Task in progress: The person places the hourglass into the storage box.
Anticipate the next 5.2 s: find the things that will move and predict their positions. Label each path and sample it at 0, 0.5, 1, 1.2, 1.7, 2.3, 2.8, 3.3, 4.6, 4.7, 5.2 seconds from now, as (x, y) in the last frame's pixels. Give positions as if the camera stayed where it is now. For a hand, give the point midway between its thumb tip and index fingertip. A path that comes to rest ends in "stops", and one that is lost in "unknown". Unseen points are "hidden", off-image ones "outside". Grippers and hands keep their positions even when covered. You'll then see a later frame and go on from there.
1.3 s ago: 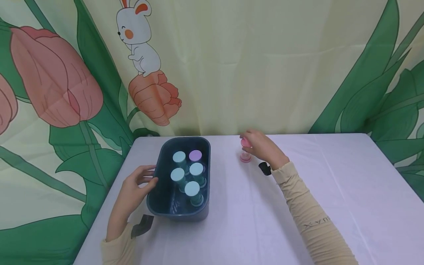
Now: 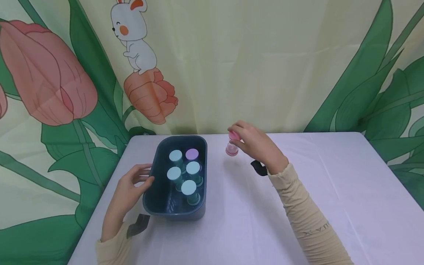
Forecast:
pink hourglass: (233, 144) (225, 144) (217, 145) (214, 146) (202, 151) (190, 159) (179, 169) (171, 179) (171, 192) stops
right hand: (232, 139) (224, 140) (216, 139) (212, 140) (200, 144) (185, 155) (174, 166) (165, 175) (163, 188) (164, 189) (163, 193)

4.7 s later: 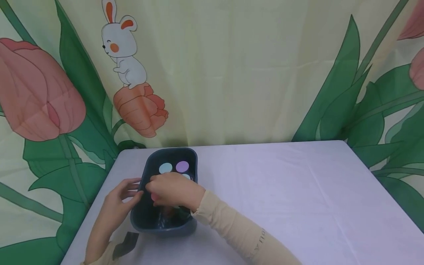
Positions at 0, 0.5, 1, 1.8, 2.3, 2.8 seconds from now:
left hand: (144, 185) (143, 185) (143, 185) (142, 183) (139, 175) (163, 162)
right hand: (154, 202) (153, 206) (154, 206) (159, 200) (171, 181) (199, 162)

